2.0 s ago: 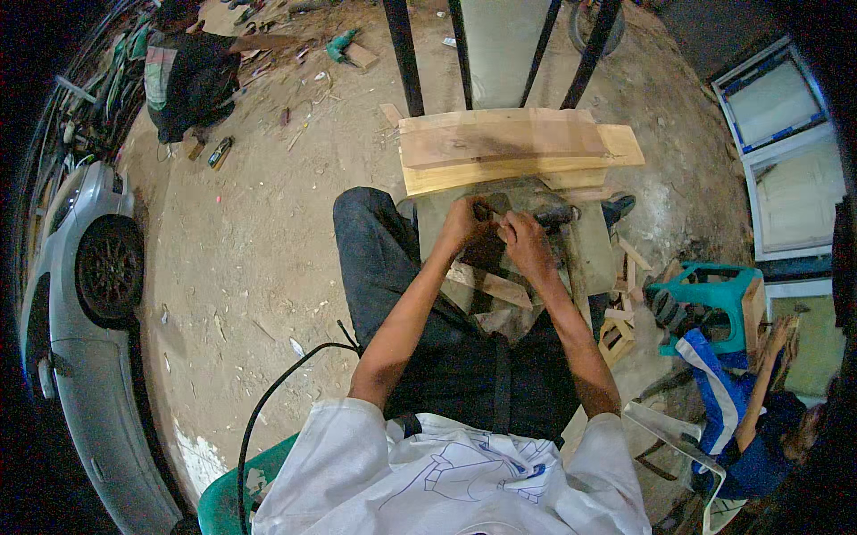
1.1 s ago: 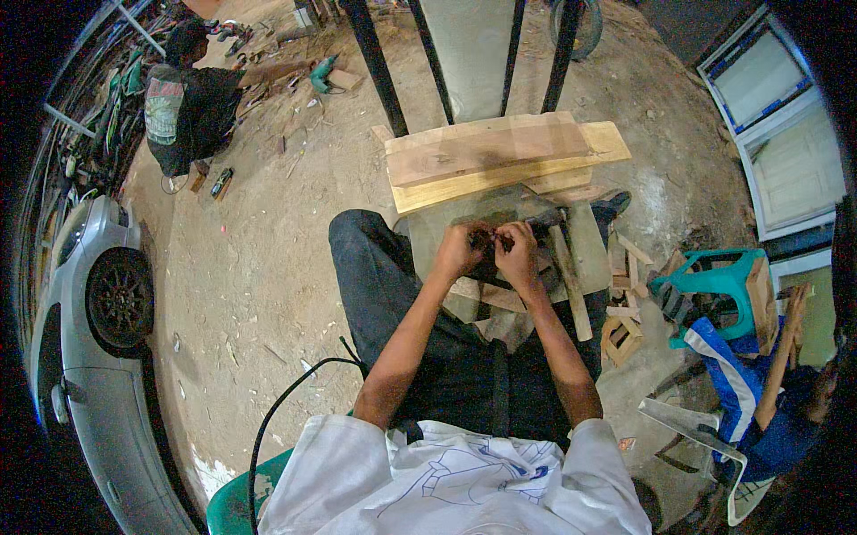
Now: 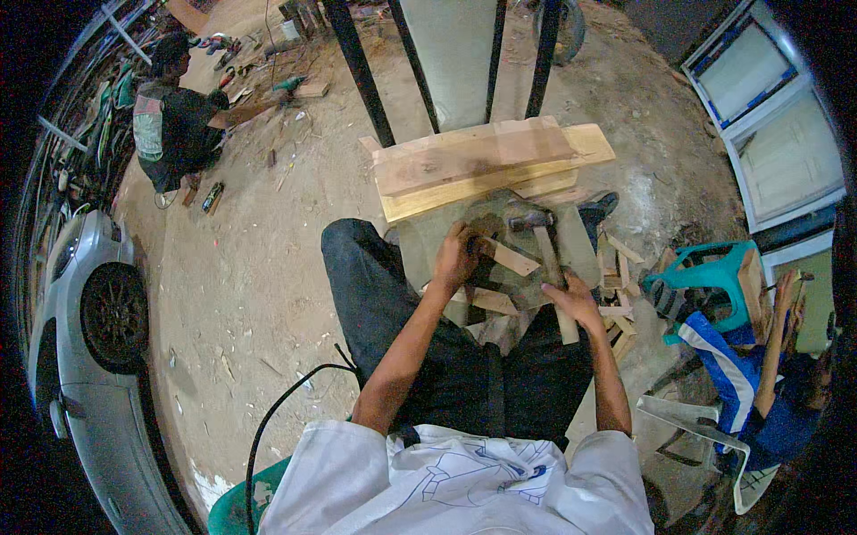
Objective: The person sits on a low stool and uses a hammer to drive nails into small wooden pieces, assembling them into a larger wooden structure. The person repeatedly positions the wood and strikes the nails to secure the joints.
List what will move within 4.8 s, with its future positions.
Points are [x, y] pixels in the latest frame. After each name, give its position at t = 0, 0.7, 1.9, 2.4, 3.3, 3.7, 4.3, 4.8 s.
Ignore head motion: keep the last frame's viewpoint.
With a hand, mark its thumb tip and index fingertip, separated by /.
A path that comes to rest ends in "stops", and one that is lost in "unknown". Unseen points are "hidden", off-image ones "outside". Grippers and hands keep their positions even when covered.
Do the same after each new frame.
wooden-handled hammer: [552, 265] [535, 272] [508, 278] [509, 277] [512, 271] [532, 275] [541, 274] [540, 275]
short mitred wooden slat: [509, 257] [504, 256] [511, 261] [506, 257] [510, 257] [497, 238] stops
left hand: [477, 247]/[478, 232] [474, 247]/[477, 233] [472, 250]/[475, 238] [473, 251]/[476, 239] [474, 248]/[479, 243] [464, 232]/[467, 232] [464, 226]/[465, 228] [469, 223]/[464, 215]
right hand: [544, 288]/[557, 275] [537, 284]/[528, 307] [500, 315]/[506, 310] [498, 314]/[509, 303] [508, 302]/[514, 306] [519, 304]/[526, 308] [532, 296]/[529, 314] [532, 296]/[529, 314]

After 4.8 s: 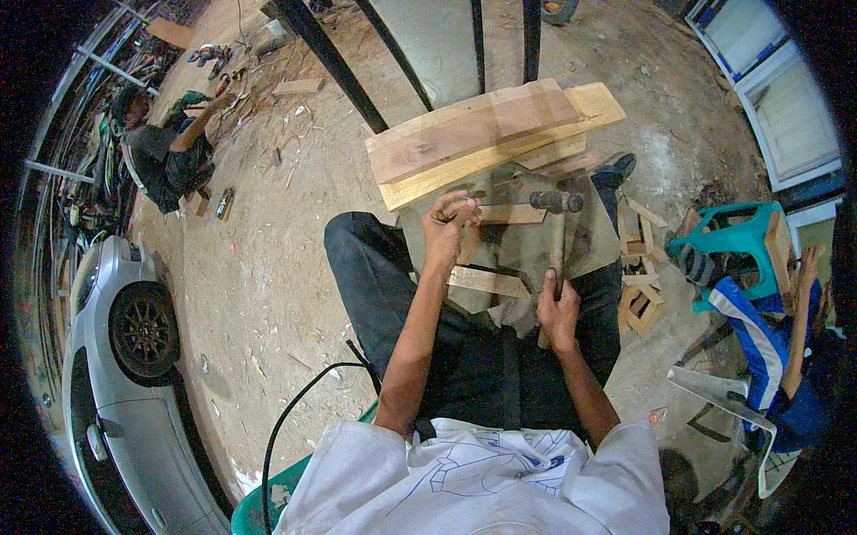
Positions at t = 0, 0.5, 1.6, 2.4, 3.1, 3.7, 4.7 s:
wooden-handled hammer: [556, 250] [556, 251] [571, 222] [522, 178] [520, 182] [501, 228] [544, 251]
short mitred wooden slat: [510, 214] [510, 214] [510, 214] [506, 217] [506, 217] [507, 230] [512, 232]
left hand: [473, 203]/[468, 194] [472, 201]/[467, 189] [470, 204]/[466, 201] [473, 221]/[472, 218] [472, 223]/[473, 222] [476, 224]/[472, 223] [479, 233]/[482, 220]
right hand: [549, 273]/[548, 291] [548, 272]/[544, 283] [553, 248]/[559, 254] [533, 213]/[540, 208] [530, 218]/[535, 207] [533, 256]/[529, 228] [550, 281]/[541, 297]

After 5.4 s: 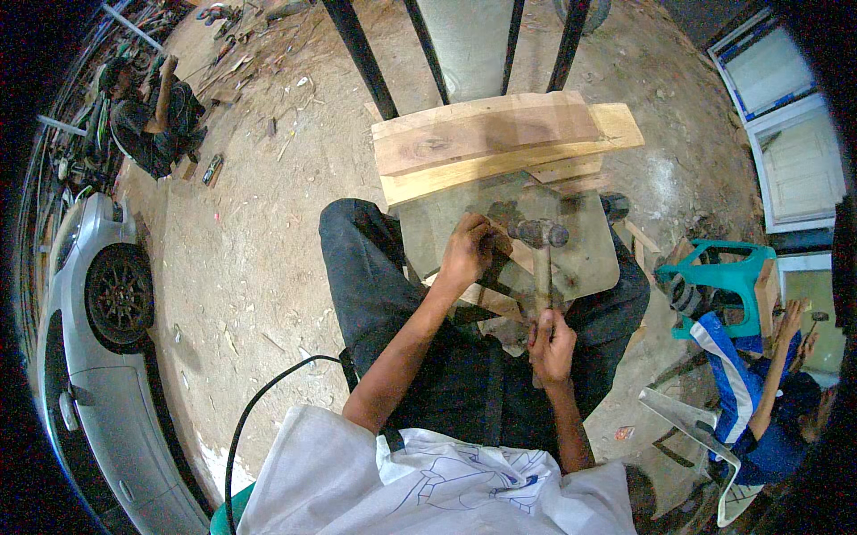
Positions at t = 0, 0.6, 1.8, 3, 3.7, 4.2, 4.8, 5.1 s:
wooden-handled hammer: [542, 281] [542, 288] [521, 279] [536, 281] [526, 281] [519, 280] stops
right hand: [543, 310]/[537, 324] [538, 315]/[537, 319] [523, 310]/[527, 307] [533, 310]/[530, 315] [518, 314]/[529, 304] [516, 313]/[528, 303] [521, 312]/[525, 312] [509, 312]/[520, 309]

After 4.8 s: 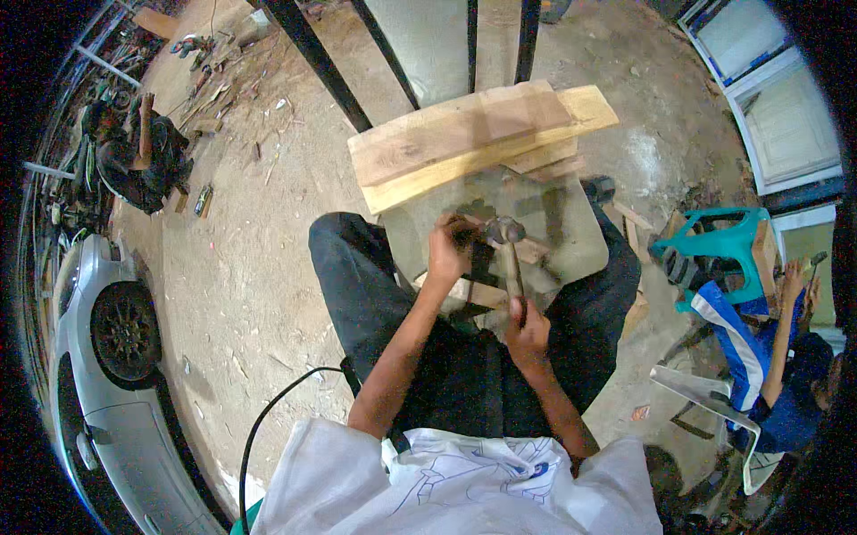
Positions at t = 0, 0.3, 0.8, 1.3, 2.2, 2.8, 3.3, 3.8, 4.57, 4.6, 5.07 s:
wooden-handled hammer: [513, 273] [509, 277] [530, 274] [515, 287] [531, 289] [535, 285] [539, 287] [562, 279] [543, 287] [542, 289] [540, 309]
short mitred wooden slat: [518, 247] [517, 250] [507, 243] [506, 244] [499, 239] [495, 234] [494, 234] [469, 226] [473, 261] [473, 262] [483, 245]
short mitred wooden slat: hidden hidden hidden hidden [457, 248] [455, 235] [451, 238] [430, 243] hidden hidden hidden
left hand: [473, 239]/[475, 226] [468, 239]/[471, 226] [469, 239]/[477, 228] [468, 243]/[475, 229] [464, 240]/[460, 227] [476, 243]/[469, 206] [466, 242]/[461, 212] [423, 193]/[435, 202] [465, 203]/[477, 243] [466, 203]/[477, 244] [463, 197]/[484, 245]
right hand: [514, 304]/[519, 303] [503, 306]/[515, 301] [529, 298]/[518, 311] [524, 296]/[495, 316] [534, 301]/[505, 320] [542, 288]/[515, 301] [547, 286]/[517, 300] [567, 286]/[537, 294] [538, 325]/[529, 330] [538, 329]/[529, 332] [530, 356]/[524, 352]

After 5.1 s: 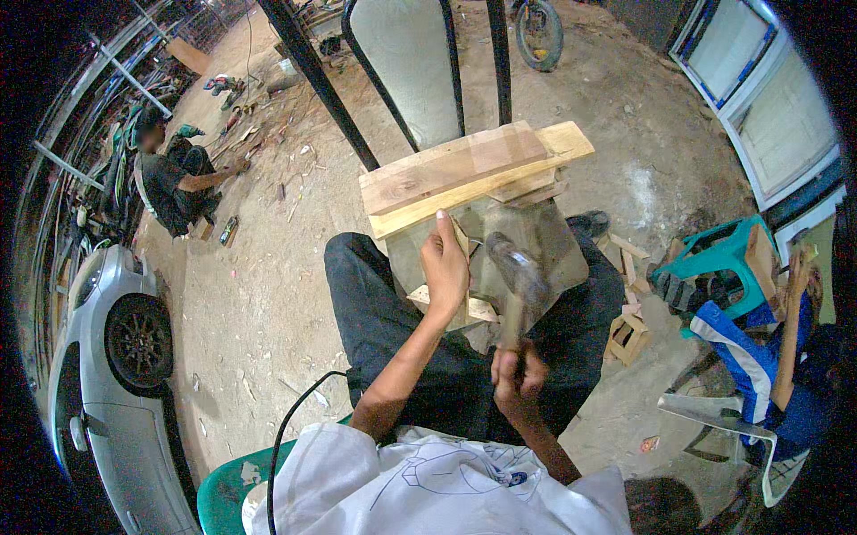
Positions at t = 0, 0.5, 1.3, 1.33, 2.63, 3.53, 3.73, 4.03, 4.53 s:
wooden-handled hammer: [514, 310] [495, 305] [537, 308] [539, 306] [532, 313] [477, 321] [479, 319] [484, 325] [474, 321]
short mitred wooden slat: [461, 254] [454, 260] [467, 288] [466, 286] hidden [458, 252] stops
short mitred wooden slat: hidden hidden [459, 271] [459, 269] hidden [402, 258] [403, 259] [410, 259] [414, 258]
left hand: [441, 213]/[461, 254] [424, 215]/[449, 253] [449, 228]/[470, 247] [456, 231]/[468, 246] [479, 269]/[482, 261] [385, 223]/[390, 221] [388, 222]/[395, 223] [401, 223]/[408, 225] [408, 225]/[413, 230]
right hand: [505, 352]/[503, 354] [493, 346]/[493, 353] [522, 316]/[522, 330] [523, 316]/[522, 331] [531, 316]/[518, 330] [472, 358]/[487, 358] [476, 353]/[488, 358] [479, 354]/[493, 356] [471, 359]/[486, 355]

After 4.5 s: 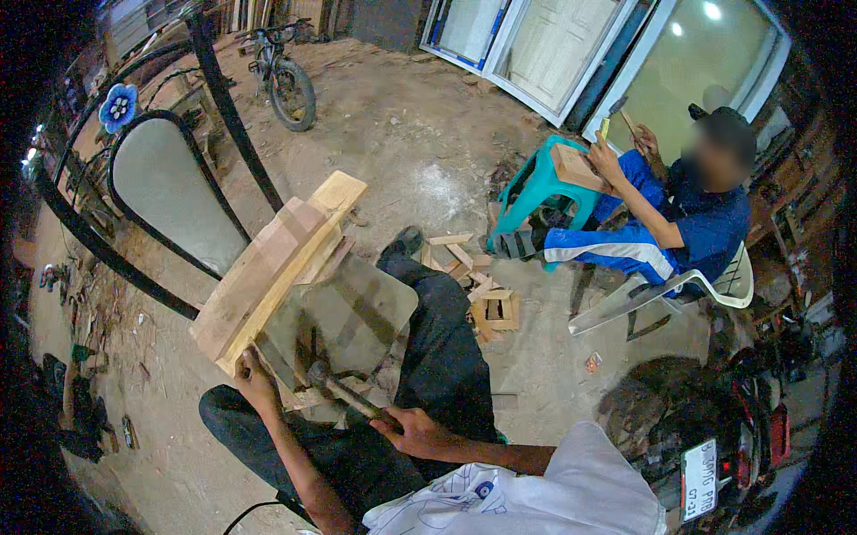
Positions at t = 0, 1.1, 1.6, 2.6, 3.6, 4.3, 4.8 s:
wooden-handled hammer: [351, 397] [382, 383] [404, 382] [394, 353] [367, 364] [369, 364] [372, 357]
short mitred wooden slat: [272, 374] [298, 388] [307, 374] [335, 345] stops
left hand: [248, 350]/[256, 351] [263, 352]/[273, 356] [323, 378]/[284, 368] [335, 353]/[319, 341] [332, 341]/[314, 335] [331, 351]/[309, 335] [322, 347]/[304, 329]
right hand: [372, 429]/[383, 416] [404, 409]/[413, 413] [421, 422]/[431, 424] [413, 359]/[400, 374] [372, 358]/[374, 385] [371, 354]/[375, 380] [375, 348]/[381, 375]

